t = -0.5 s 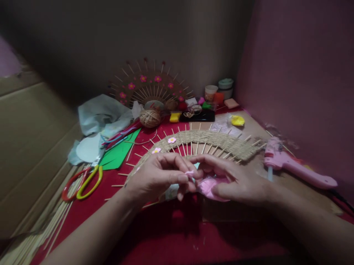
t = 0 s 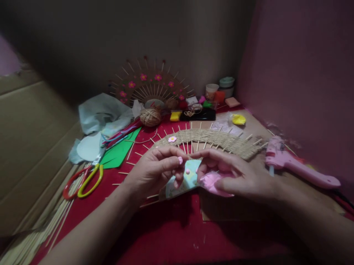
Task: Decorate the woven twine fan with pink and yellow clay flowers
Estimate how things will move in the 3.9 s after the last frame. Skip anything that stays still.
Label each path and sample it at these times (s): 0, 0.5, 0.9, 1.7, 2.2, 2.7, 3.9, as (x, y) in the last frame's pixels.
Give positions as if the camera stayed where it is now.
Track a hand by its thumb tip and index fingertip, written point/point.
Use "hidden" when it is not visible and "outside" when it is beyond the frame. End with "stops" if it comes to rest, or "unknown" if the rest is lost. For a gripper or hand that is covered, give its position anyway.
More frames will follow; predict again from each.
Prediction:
bag of pink clay: (216, 183) (234, 157) (231, 147) (222, 148) (217, 146) (217, 147) (210, 161)
small pink clay ball: (180, 160) (169, 152) hidden hidden hidden hidden (183, 177)
left hand: (184, 161)/(185, 158) (171, 151)/(174, 151) (159, 144)/(159, 150) (156, 147)/(159, 146) (168, 160)/(175, 159) (184, 178)/(187, 177) (181, 170)/(191, 162)
right hand: (218, 190)/(193, 161) (225, 157)/(209, 132) (224, 144)/(211, 124) (219, 146)/(208, 136) (214, 149)/(205, 134) (213, 150)/(203, 137) (205, 170)/(194, 151)

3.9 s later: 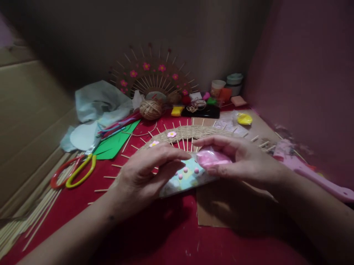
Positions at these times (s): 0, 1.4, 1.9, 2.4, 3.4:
bag of pink clay: (212, 160) (209, 161) (204, 168) (204, 170) (209, 163)
left hand: (179, 168)/(191, 160) (188, 172)/(192, 176) (191, 171)/(194, 164) (191, 176)/(188, 180) (181, 154)/(183, 159)
right hand: (206, 170)/(194, 147) (205, 166)/(191, 141) (199, 174)/(189, 146) (201, 176)/(186, 148) (207, 166)/(190, 145)

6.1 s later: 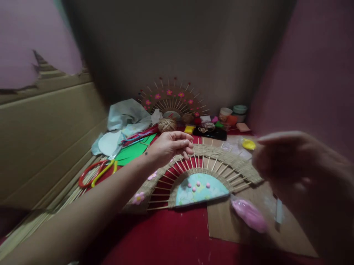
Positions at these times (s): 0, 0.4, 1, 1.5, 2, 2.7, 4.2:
small pink clay ball: (208, 185) (208, 185) (208, 185) (208, 185) (208, 185) (208, 185) (206, 150)
left hand: (190, 143)/(192, 142) (199, 145)/(200, 144) (200, 148)/(201, 150) (201, 147)/(202, 149) (204, 147)/(203, 150) (198, 146)/(197, 148) (186, 142)/(190, 143)
right hand: (274, 152)/(253, 147) (245, 156)/(239, 151) (241, 155)/(237, 149) (239, 155)/(235, 148) (239, 155)/(235, 149) (227, 168)/(222, 168) (207, 150)/(205, 151)

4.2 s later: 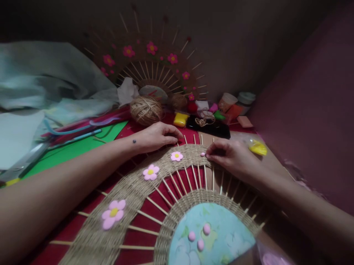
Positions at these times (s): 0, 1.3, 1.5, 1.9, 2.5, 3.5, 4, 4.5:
small pink clay ball: (207, 229) (207, 229) (206, 227) (208, 187) (210, 153) stops
small pink clay ball: (201, 244) (201, 244) (201, 244) (201, 244) (201, 244) (201, 244) (200, 244) (203, 199)
right hand: (209, 156)/(207, 157) (221, 226)/(217, 239) (215, 231)/(206, 237) (221, 151)/(218, 151) (211, 152)/(209, 155) (208, 242)/(210, 248) (197, 246)/(205, 251) (211, 147)/(211, 150)

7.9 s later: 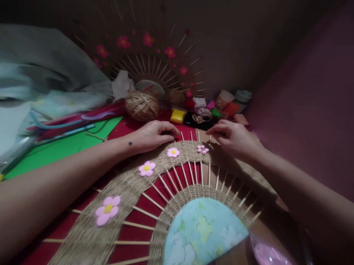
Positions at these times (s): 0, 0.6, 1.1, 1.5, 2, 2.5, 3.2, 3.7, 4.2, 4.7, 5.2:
woven twine fan with blue center: (196, 188) (199, 188) (206, 199) (211, 201) (202, 191) stops
left hand: (176, 139)/(180, 139) (180, 142)/(184, 130) (180, 144)/(187, 132) (179, 143)/(187, 133) (176, 137)/(180, 129) (189, 150)/(205, 145) (191, 155)/(201, 150) (190, 154)/(201, 145) (191, 155)/(200, 148) (188, 152)/(198, 144) (185, 153)/(197, 144)
right hand: (215, 135)/(206, 136) (211, 136)/(210, 136) (203, 140)/(204, 143) (201, 140)/(204, 142) (196, 137)/(199, 138) (199, 140)/(196, 139) (194, 141)/(195, 136) (195, 142)/(194, 141) stops

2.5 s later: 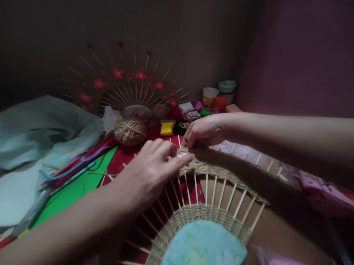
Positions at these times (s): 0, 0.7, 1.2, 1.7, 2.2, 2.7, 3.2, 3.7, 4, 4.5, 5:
left hand: (174, 166)/(191, 155) (181, 169)/(192, 159) (179, 167)/(189, 154) (182, 167)/(190, 157) (177, 167)/(186, 154) (175, 167)/(186, 155) (177, 179)/(192, 160) (174, 175)/(187, 159) (177, 179)/(188, 161) (177, 183)/(191, 164) (175, 177)/(190, 158)

